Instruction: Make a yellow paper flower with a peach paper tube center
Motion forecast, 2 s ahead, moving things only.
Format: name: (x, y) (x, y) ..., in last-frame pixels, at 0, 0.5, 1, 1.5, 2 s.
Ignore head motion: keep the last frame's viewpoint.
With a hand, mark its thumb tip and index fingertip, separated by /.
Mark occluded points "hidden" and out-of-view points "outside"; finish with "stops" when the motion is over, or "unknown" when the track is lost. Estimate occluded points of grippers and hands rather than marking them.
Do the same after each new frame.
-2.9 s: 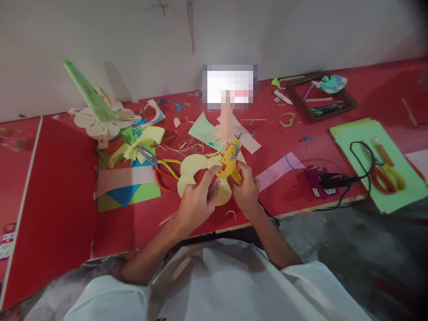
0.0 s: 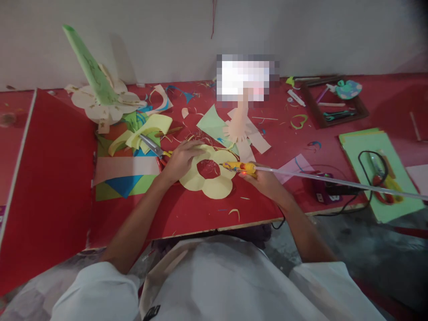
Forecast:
yellow hot glue gun: (241, 168) (244, 175) (243, 183) (232, 186) (220, 183)
right hand: (239, 173)/(240, 174) (242, 179)/(244, 180) (240, 188)/(249, 192) (230, 191)/(235, 192) (218, 188)/(225, 188)

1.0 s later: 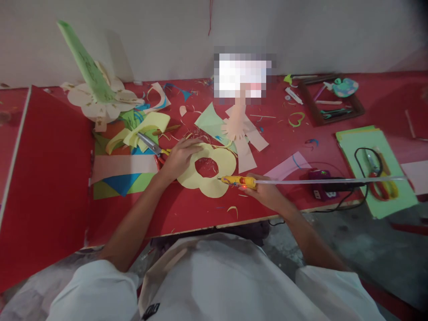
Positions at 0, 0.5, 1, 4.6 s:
yellow hot glue gun: (241, 181) (229, 184) (215, 182) (251, 161)
left hand: (191, 150)/(205, 150) (194, 149)/(206, 147) (194, 149)/(205, 147) (227, 162)/(237, 145)
right hand: (238, 186)/(247, 189) (228, 189)/(234, 190) (216, 186)/(223, 186) (247, 168)/(246, 166)

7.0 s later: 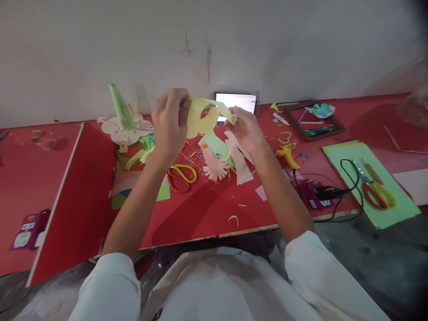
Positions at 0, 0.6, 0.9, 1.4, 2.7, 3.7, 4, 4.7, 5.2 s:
yellow paper flower cutout: (207, 114) (209, 151) (213, 165) (215, 167) (217, 172) (221, 166) (217, 159) (220, 170) (219, 169)
peach paper tube: (213, 162) (213, 162) (213, 162) (213, 162) (219, 160) (212, 148) (196, 137) (218, 158) (217, 159)
pale green paper scrap: (215, 144) (215, 144) (215, 144) (215, 144) (215, 144) (215, 144) (215, 144) (252, 135) (232, 136)
peach paper strip: (243, 144) (243, 144) (243, 144) (243, 144) (243, 144) (243, 144) (244, 138) (268, 127) (263, 133)
peach paper strip: (239, 162) (239, 162) (239, 162) (239, 162) (239, 162) (239, 162) (239, 147) (253, 158) (249, 146)
left hand: (189, 101)/(190, 104) (186, 169)/(193, 169) (194, 180)/(200, 180) (196, 177)/(203, 170) (221, 167)/(219, 154) (216, 147)/(212, 141) (200, 134)/(194, 124) (222, 162)/(221, 152) (205, 168)/(206, 155)
right hand: (232, 105)/(227, 109) (234, 149)/(230, 138) (234, 163)/(230, 153) (233, 167)/(231, 158) (236, 178)/(226, 170) (240, 176)/(238, 155) (228, 168)/(223, 152) (254, 146)/(248, 141) (236, 164)/(231, 152)

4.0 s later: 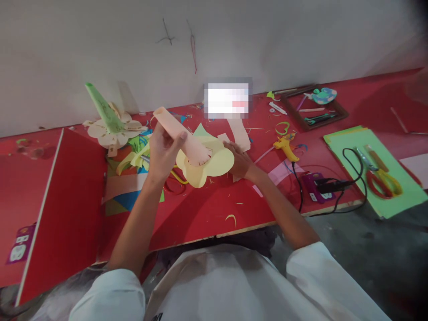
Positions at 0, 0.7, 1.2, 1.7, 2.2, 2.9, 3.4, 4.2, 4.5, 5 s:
yellow paper flower cutout: (205, 161) (212, 170) (211, 170) (205, 170) (208, 168) stops
peach paper tube: (182, 137) (211, 157) (210, 157) (205, 160) (204, 157) (204, 157) (204, 157) (210, 155) (208, 156) (206, 157)
scissors with red and yellow handles: (170, 175) (170, 175) (170, 175) (153, 179) (150, 178) stops
yellow paper offcut: (136, 155) (136, 155) (136, 155) (136, 155) (154, 146) stops
orange craft knife: hidden hidden hidden hidden hidden (214, 175) (245, 158) (228, 160) (224, 155) (240, 140)
pale green paper scrap: (202, 132) (247, 129) (224, 134) stops
peach paper strip: (239, 133) (264, 119) (259, 128) stops
peach paper strip: (228, 146) (249, 154) (238, 146) stops
left hand: (187, 133)/(181, 122) (216, 161)/(214, 150) (198, 168)/(198, 154) (164, 179)/(173, 177) (170, 150)/(171, 150) (207, 180)/(207, 167) (208, 163)/(190, 141) (217, 152)/(215, 152) (215, 153)/(213, 152) (213, 155)/(212, 152)
right hand: (224, 165)/(218, 149) (250, 140)/(244, 136) (230, 163)/(225, 149) (204, 166)/(203, 154) (239, 157)/(234, 150) (213, 179)/(213, 176) (238, 161)/(236, 162) (224, 160)/(222, 162) (218, 155)/(217, 159) (235, 138)/(231, 141)

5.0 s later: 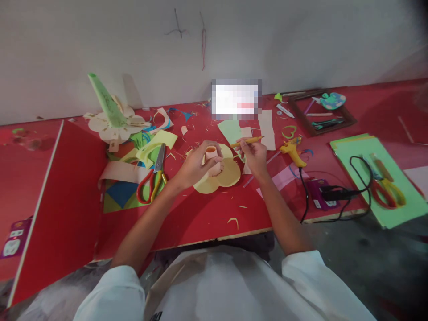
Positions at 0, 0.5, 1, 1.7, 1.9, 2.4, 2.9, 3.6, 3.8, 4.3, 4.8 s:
yellow paper flower cutout: (215, 169) (210, 159) (203, 164) (202, 165) (204, 165) (199, 162) stops
peach paper tube: (212, 158) (198, 142) (204, 150) (200, 151) (199, 154) (190, 164) stops
yellow paper offcut: (157, 145) (157, 145) (157, 145) (157, 145) (157, 145) (159, 141) (178, 184) (203, 184) (204, 182) (153, 166) (111, 118)
orange craft knife: (248, 142) (255, 145) (230, 157) (219, 153) (230, 147) (224, 142) stops
left hand: (219, 156)/(219, 153) (201, 134)/(197, 130) (211, 144)/(206, 144) (209, 144)/(206, 143) (199, 150)/(199, 135) (154, 141)/(158, 141) (161, 178)/(164, 179) (193, 184)/(189, 175) (197, 183)/(194, 176) (152, 173)/(149, 178) (129, 133)/(122, 147)
right hand: (242, 140)/(237, 142) (248, 144)/(244, 147) (224, 158)/(223, 159) (212, 151)/(211, 151) (225, 145)/(219, 142) (237, 153)/(225, 147) (188, 182)/(191, 155) (211, 179)/(211, 173) (213, 174)/(211, 168) (178, 201)/(171, 203) (165, 187)/(159, 170)

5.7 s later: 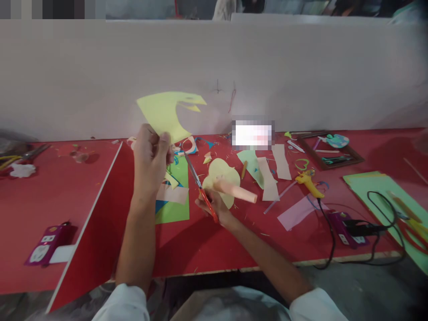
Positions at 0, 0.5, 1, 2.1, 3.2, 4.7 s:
yellow paper flower cutout: (221, 182) (221, 182) (220, 172) (221, 172) (228, 169) (228, 169)
peach paper tube: (235, 191) (234, 185) (233, 180) (210, 153) (217, 162) (217, 162)
scissors with red and yellow handles: (201, 190) hidden hidden (222, 213) (244, 180) (252, 179)
yellow paper offcut: (165, 112) (241, 193) (245, 202) (224, 144) (221, 130) (262, 140)
left hand: (172, 131)/(165, 139) (221, 190)/(215, 195) (227, 188)/(226, 192) (212, 154)/(209, 159) (216, 132)/(211, 139) (248, 154)/(240, 165)

